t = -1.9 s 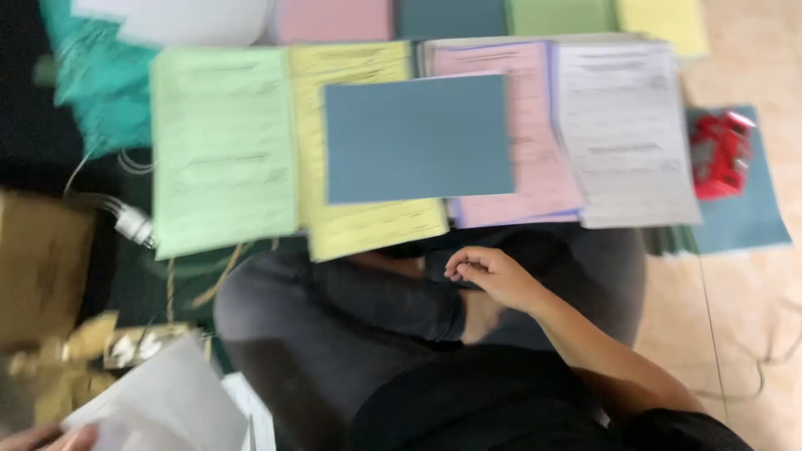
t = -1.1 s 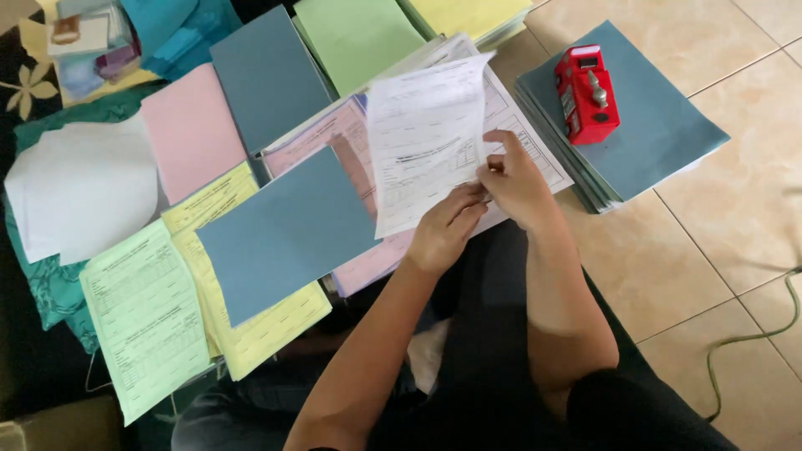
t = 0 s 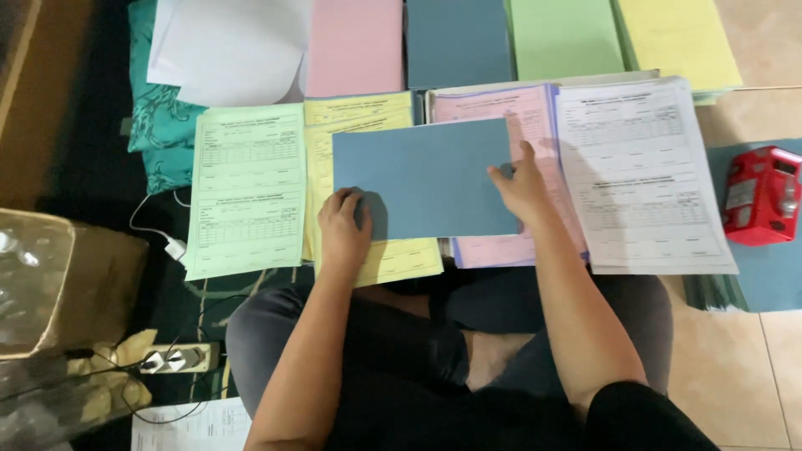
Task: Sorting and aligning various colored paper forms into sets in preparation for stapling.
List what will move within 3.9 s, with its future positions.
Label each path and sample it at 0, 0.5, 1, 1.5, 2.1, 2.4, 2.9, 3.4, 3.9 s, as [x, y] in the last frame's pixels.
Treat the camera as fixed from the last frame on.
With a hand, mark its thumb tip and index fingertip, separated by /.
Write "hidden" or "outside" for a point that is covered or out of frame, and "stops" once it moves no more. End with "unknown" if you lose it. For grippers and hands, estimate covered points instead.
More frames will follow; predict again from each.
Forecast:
blue-covered bundle of forms: [426, 179] [413, 170] [427, 163] [446, 201] [732, 151] outside [661, 177] [662, 163] [514, 165]
left hand: [369, 209]/[363, 196] [319, 186]/[275, 167] [337, 198]/[329, 189] [352, 223]/[355, 222] [455, 261]/[486, 269] [657, 279]/[647, 259] [640, 278]/[632, 272] [660, 253]/[651, 255] [487, 294]/[478, 270]
right hand: [495, 169]/[523, 150] [484, 183]/[485, 183] [481, 197]/[491, 178] [542, 227]/[562, 179] outside outside [726, 256]/[700, 241] [676, 268]/[680, 245] [568, 219]/[549, 213]

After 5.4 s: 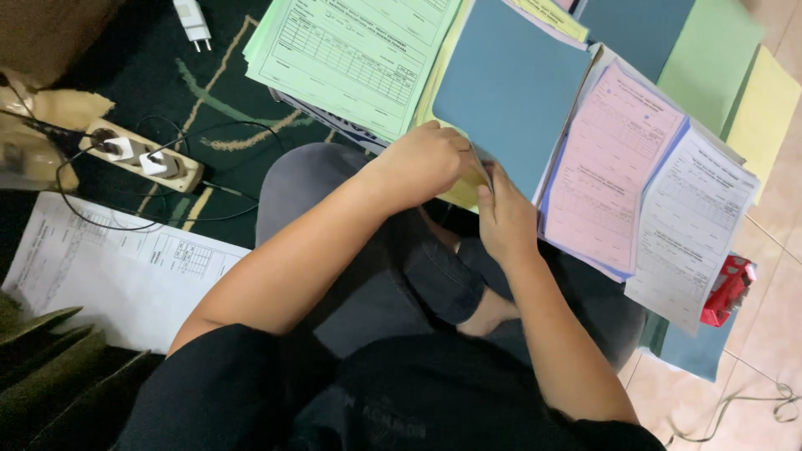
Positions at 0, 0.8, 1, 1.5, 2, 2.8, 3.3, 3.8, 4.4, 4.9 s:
blue-covered bundle of forms: [511, 94] outside [360, 12] [632, 151] [747, 267] [750, 272] [752, 205] [641, 166] stops
left hand: [456, 171]/[456, 163] [281, 108]/[284, 82] [281, 97]/[280, 90] [619, 300]/[634, 290] [650, 321]/[645, 310] [731, 325]/[713, 328] [562, 258]/[563, 232] [559, 233]/[557, 244] [572, 234]/[570, 242] [555, 248]/[562, 224]
right hand: [479, 183]/[491, 163] [374, 76]/[368, 67] [323, 105]/[347, 86] [721, 194]/[704, 186] [736, 328]/[725, 307] [682, 339]/[689, 319] [771, 277]/[783, 249] [633, 255]/[615, 232] [618, 266]/[612, 236] [624, 267]/[619, 236]

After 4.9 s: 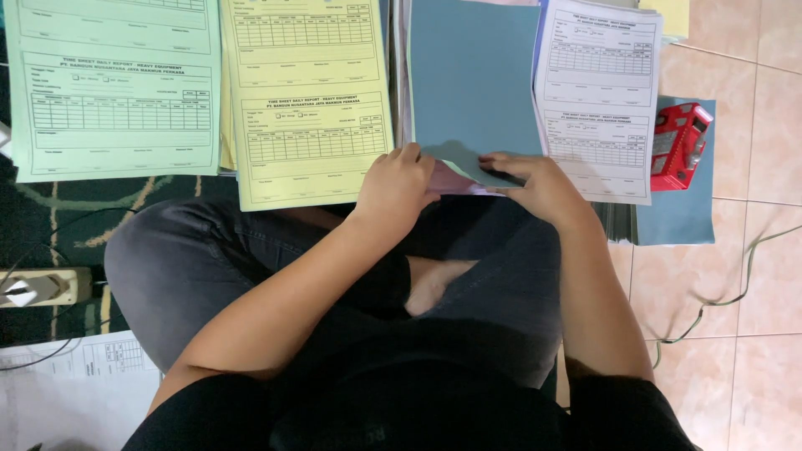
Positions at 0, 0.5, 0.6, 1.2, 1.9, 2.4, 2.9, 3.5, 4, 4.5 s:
blue-covered bundle of forms: [474, 85] [469, 81] [465, 81] [305, 40] [311, 55] [307, 56] [312, 60] [321, 57] outside [100, 11]
left hand: [430, 194]/[423, 169] [435, 153]/[427, 167] [413, 150]/[410, 164] [294, 203]/[289, 167] [299, 194]/[296, 162] [283, 171]/[284, 164] [286, 149]/[279, 148] [127, 152]/[105, 118] [133, 150]/[115, 126] [64, 135]/[70, 123]
right hand: [500, 186]/[485, 157] [486, 184]/[480, 158] [494, 173]/[493, 155] [361, 134]/[345, 119] [339, 165]/[340, 145] [342, 161]/[341, 142] [343, 163]/[354, 140] [342, 165]/[350, 146] outside [148, 144]/[164, 107]

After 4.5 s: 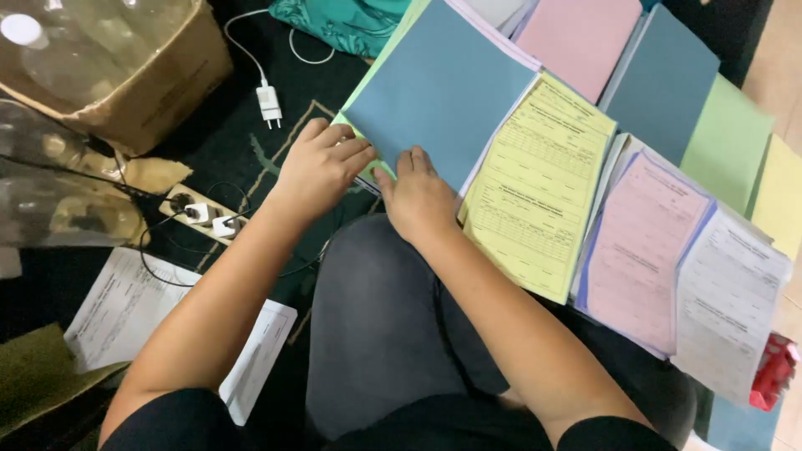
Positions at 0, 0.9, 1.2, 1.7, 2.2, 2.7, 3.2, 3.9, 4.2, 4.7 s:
blue-covered bundle of forms: [439, 94] outside [780, 342] [755, 340] [742, 334] [742, 337] [750, 335] [756, 284] [678, 233] [630, 239]
left hand: [369, 154]/[375, 148] [672, 372]/[682, 371] [666, 392]/[662, 360] [659, 383]/[644, 365] [689, 392]/[675, 378] [693, 396]/[677, 385] [705, 396]/[710, 395] [592, 336]/[584, 311] [571, 316]/[570, 313] [596, 303]/[593, 307]
right hand: [387, 176]/[405, 156] outside [759, 399]/[751, 380] [732, 401]/[719, 392] [692, 399]/[688, 383] [694, 399]/[694, 377] [691, 400]/[692, 371] [756, 384]/[760, 381] [682, 316]/[657, 288] [602, 323]/[604, 292]

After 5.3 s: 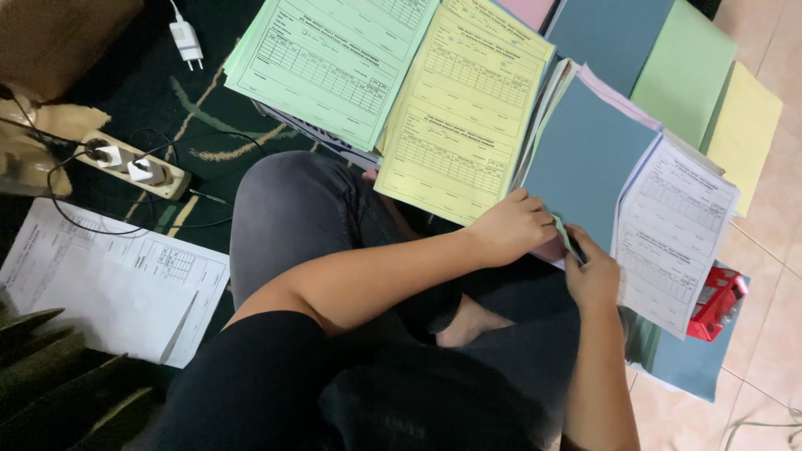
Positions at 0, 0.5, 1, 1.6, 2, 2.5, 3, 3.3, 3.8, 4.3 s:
blue-covered bundle of forms: [589, 163] [611, 159] [603, 86] [481, 96] [471, 101] [473, 98] [536, 84] outside outside outside
left hand: [543, 227]/[542, 231] [417, 217]/[431, 172] [418, 221]/[434, 177] [425, 208]/[427, 186] [436, 178]/[434, 179] [439, 175]/[437, 173] [297, 94]/[287, 82] [311, 113]/[305, 80] [311, 107]/[308, 75] [291, 59]/[288, 55]
right hand: [571, 254]/[569, 229] [588, 245]/[586, 231] [595, 190]/[590, 166] [476, 196]/[469, 176] [451, 199]/[466, 179] [466, 197]/[475, 182] [564, 149]/[566, 151] [417, 65]/[410, 58] [384, 109]/[377, 94] [349, 101]/[366, 97]

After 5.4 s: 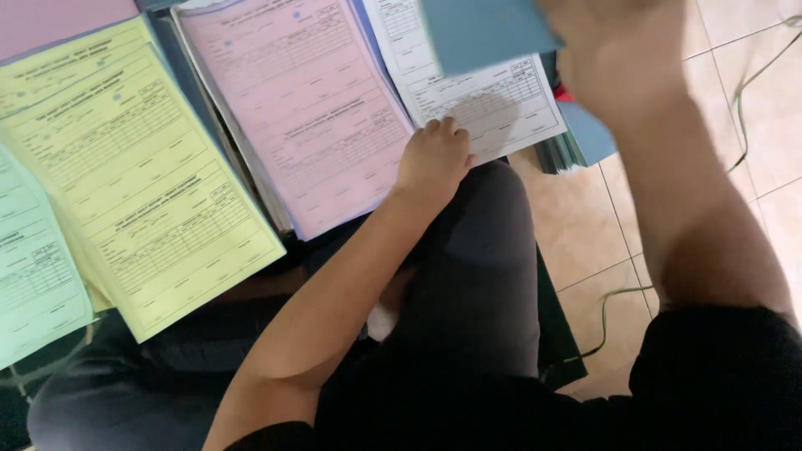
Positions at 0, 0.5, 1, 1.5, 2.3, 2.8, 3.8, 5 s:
blue-covered bundle of forms: [489, 28] [496, 16] [487, 49] [464, 26] [312, 88] [306, 94] [173, 61] outside
left hand: [469, 155]/[456, 146] [487, 165]/[464, 149] [467, 167]/[456, 158] [402, 198]/[382, 167] [357, 207]/[339, 194] [334, 205]/[333, 206] [198, 297]/[159, 267] [27, 319]/outside
right hand: [595, 10]/outside [571, 90]/[537, 65] [558, 97]/[524, 90] [565, 91]/[524, 65] [389, 159]/[367, 156] [397, 164]/[373, 158] [318, 138]/[261, 105] [73, 104]/[50, 67]

